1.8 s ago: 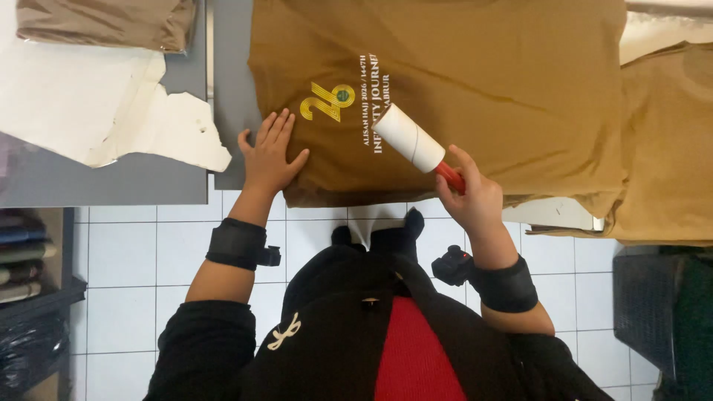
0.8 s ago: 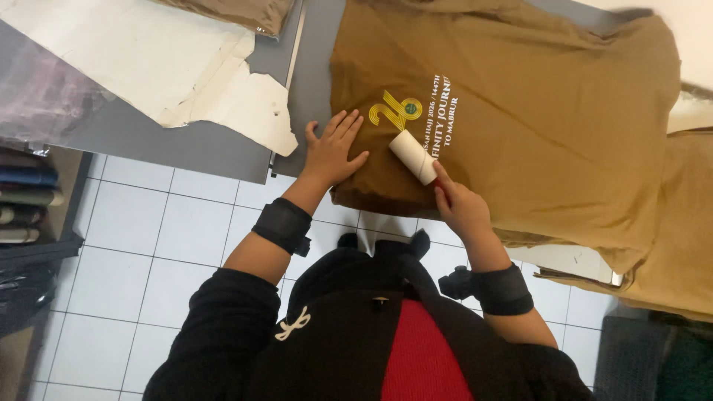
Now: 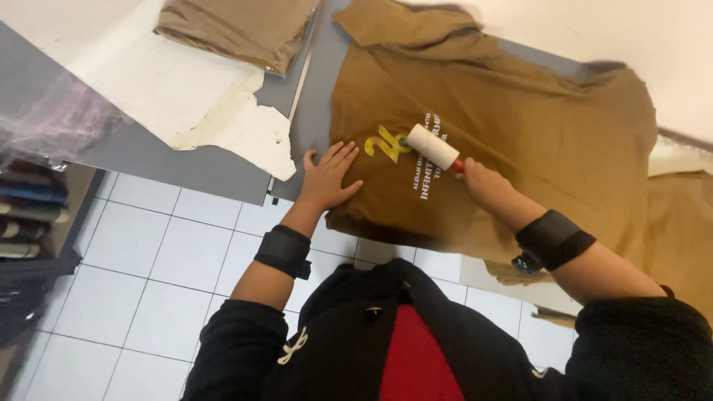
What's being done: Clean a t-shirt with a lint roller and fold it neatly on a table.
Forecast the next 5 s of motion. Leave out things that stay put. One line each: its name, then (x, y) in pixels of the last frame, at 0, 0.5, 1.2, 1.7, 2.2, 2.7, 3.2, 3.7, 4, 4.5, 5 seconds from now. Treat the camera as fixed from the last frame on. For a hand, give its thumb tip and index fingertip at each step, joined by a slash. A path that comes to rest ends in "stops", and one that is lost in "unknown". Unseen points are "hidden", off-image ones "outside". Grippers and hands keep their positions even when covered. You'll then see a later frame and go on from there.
white lint roller with red handle: (441, 153) (430, 125) (428, 111) (512, 154) (549, 192) (414, 236) (546, 248) (657, 280) (582, 234) (702, 218) (692, 137)
left hand: (359, 183)/(354, 149) (366, 194)/(349, 147) (365, 195)/(355, 154) (367, 188)/(359, 150) (358, 168)/(360, 146) (359, 171)/(361, 146) (362, 170)/(365, 145) (364, 165)/(367, 141) (369, 160)/(372, 135) (381, 158)/(386, 132) (376, 166)/(383, 139)
right hand: (460, 173)/(469, 171) (455, 138)/(460, 131) (448, 129)/(456, 123) (522, 176)/(532, 175) (555, 222)/(566, 229) (433, 258)/(442, 256) (541, 276)/(550, 282) (640, 294)/(652, 307) (583, 260)/(591, 269) (697, 245)/(706, 256) (701, 156)/(706, 161)

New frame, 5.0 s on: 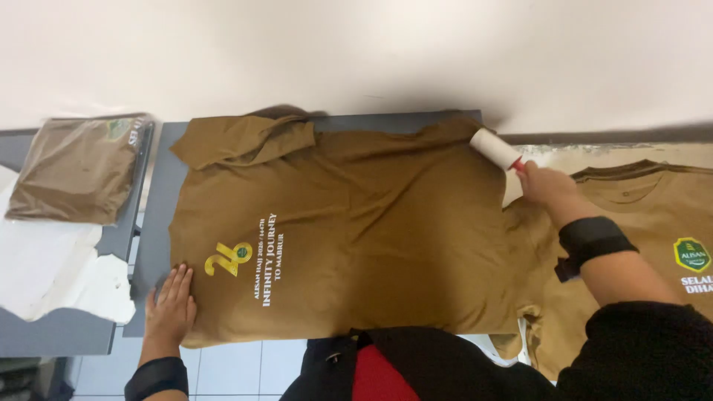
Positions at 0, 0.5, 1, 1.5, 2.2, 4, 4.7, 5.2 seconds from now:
white lint roller with red handle: (504, 155) (538, 161) (555, 167) stops
brown t-shirt with yellow 26 print: (340, 234) (340, 234) (340, 234) (340, 234) (357, 226) (353, 267) (308, 290) (345, 266)
left hand: (190, 296)/(189, 267) (183, 295)/(180, 266) (185, 295)/(183, 267) (190, 307)/(172, 290) (224, 369)/(210, 331) outside/(3, 277) outside outside/(175, 373)
right hand: (519, 172)/(531, 172) (559, 156)/(562, 151) (562, 155)/(577, 124) (520, 278)/(534, 265) (516, 330)/(520, 320) unknown

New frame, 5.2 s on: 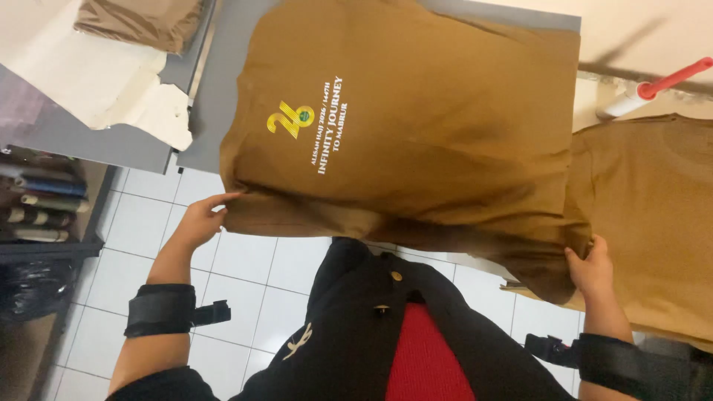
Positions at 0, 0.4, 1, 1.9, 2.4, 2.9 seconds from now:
brown t-shirt with yellow 26 print: (410, 139) (421, 124) (414, 124) (418, 117) (437, 105) (437, 105)
left hand: (223, 213)/(236, 193) (239, 122)/(244, 110) (308, 38)/(294, 20) outside (275, 90)/(282, 58) (266, 103)/(261, 65)
right hand: (568, 248)/(589, 234) (559, 215)/(583, 196) (550, 108)/(554, 94) (536, 27)/outside (551, 184)/(572, 142) (542, 225)/(571, 172)

